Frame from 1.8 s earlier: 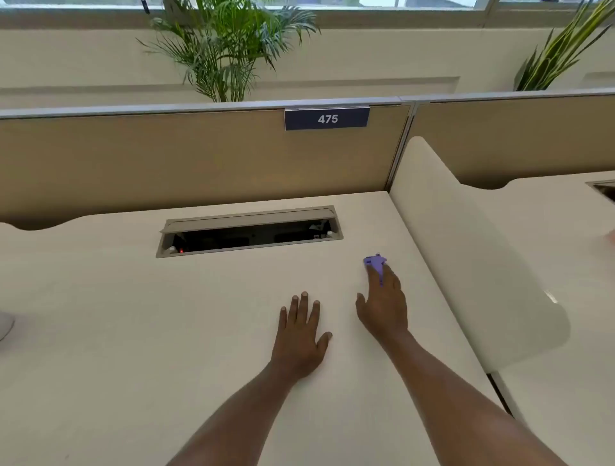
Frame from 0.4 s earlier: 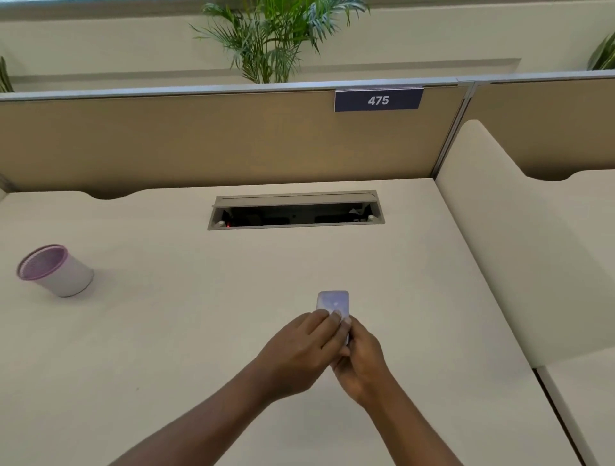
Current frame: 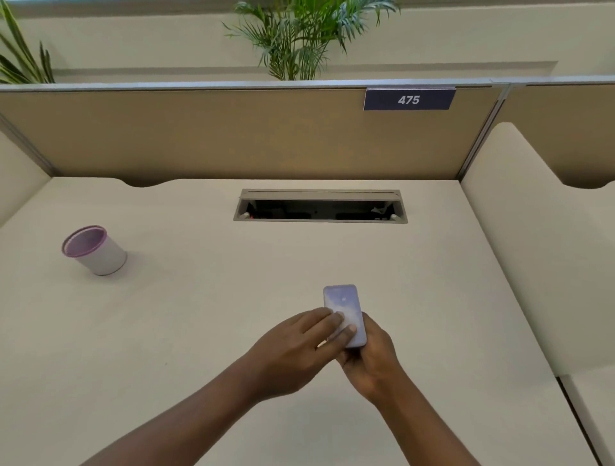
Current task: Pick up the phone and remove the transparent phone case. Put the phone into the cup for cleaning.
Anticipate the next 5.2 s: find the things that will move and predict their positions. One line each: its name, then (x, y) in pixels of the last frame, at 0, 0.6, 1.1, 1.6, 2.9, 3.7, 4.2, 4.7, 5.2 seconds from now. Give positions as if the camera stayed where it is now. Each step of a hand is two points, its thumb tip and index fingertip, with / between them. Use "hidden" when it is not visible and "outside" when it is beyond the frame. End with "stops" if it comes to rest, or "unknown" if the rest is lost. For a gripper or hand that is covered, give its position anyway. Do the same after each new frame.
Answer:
purple phone-shaped device: (344, 316) (353, 331) (362, 339) (382, 351) (194, 308) (43, 232) (50, 230) (58, 230) (66, 236)
transparent plastic case: (344, 315) (351, 329) (343, 309) (319, 323) (338, 341) stops
left hand: (333, 339)/(345, 324) (360, 365)/(347, 288) (351, 327)/(347, 292) (327, 338)/(329, 342) (170, 297)/(203, 278) (23, 235)/(37, 220) (46, 235)/(44, 218) (61, 238)/(55, 213) (65, 248)/(70, 221)
right hand: (345, 308)/(331, 312) (346, 324)/(332, 323) (363, 330)/(341, 328) (385, 345)/(364, 342) (198, 296)/(172, 314) (107, 296)/(121, 281) (106, 315)/(127, 295) stops

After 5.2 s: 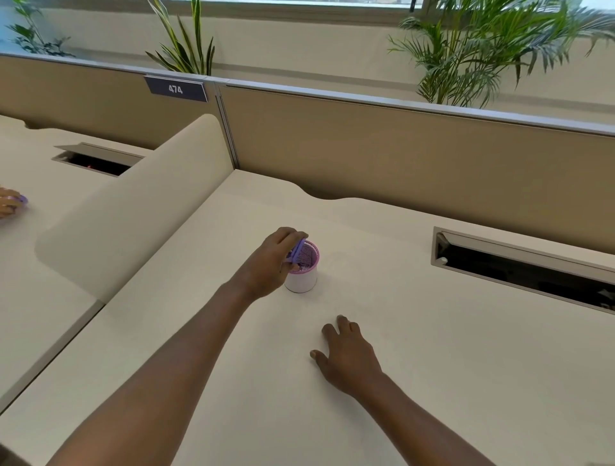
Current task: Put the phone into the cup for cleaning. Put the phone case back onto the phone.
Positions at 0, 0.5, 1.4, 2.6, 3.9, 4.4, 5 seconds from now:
purple phone-shaped device: (295, 252) (298, 261) (298, 261) (392, 354) outside outside outside
left hand: (291, 264)/(304, 237) (290, 276)/(303, 249) (291, 273)/(300, 244) (382, 356)/(382, 327) outside outside outside
right hand: (313, 349)/(325, 326) (314, 350)/(325, 327) (314, 351)/(326, 326) (422, 337)/(386, 347) outside outside outside

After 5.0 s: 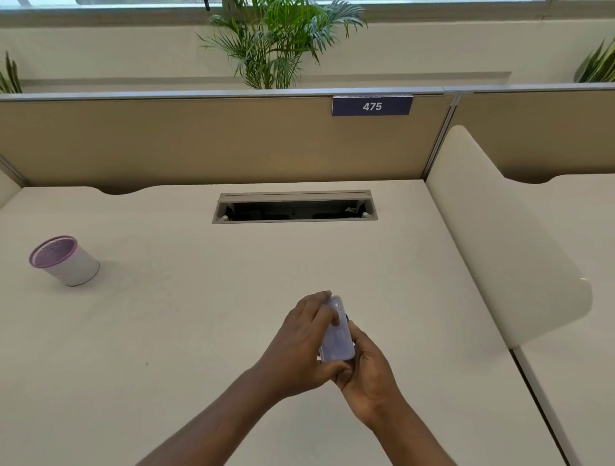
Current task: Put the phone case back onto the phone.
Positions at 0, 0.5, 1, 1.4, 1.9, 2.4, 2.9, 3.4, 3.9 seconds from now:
purple phone-shaped device: (337, 331) (336, 324) (333, 316) (327, 315) (321, 323) (319, 327) (319, 324) (333, 314) (393, 260)
transparent plastic case: (335, 329) (334, 322) (327, 315) (328, 314) (322, 322) (312, 329) (311, 325) (327, 314) (387, 261)
left hand: (347, 360)/(336, 321) (343, 346)/(335, 300) (333, 335)/(327, 298) (321, 330)/(321, 313) (302, 311)/(306, 329) (301, 296)/(308, 318) (287, 295)/(305, 313) (300, 306)/(308, 325) (298, 329)/(288, 332)
right hand: (346, 322)/(326, 316) (346, 320)/(330, 302) (328, 312)/(323, 298) (343, 311)/(329, 294) (334, 317)/(318, 298) (321, 329)/(315, 301) (308, 354)/(314, 296) (330, 335)/(335, 293) (385, 281)/(393, 246)

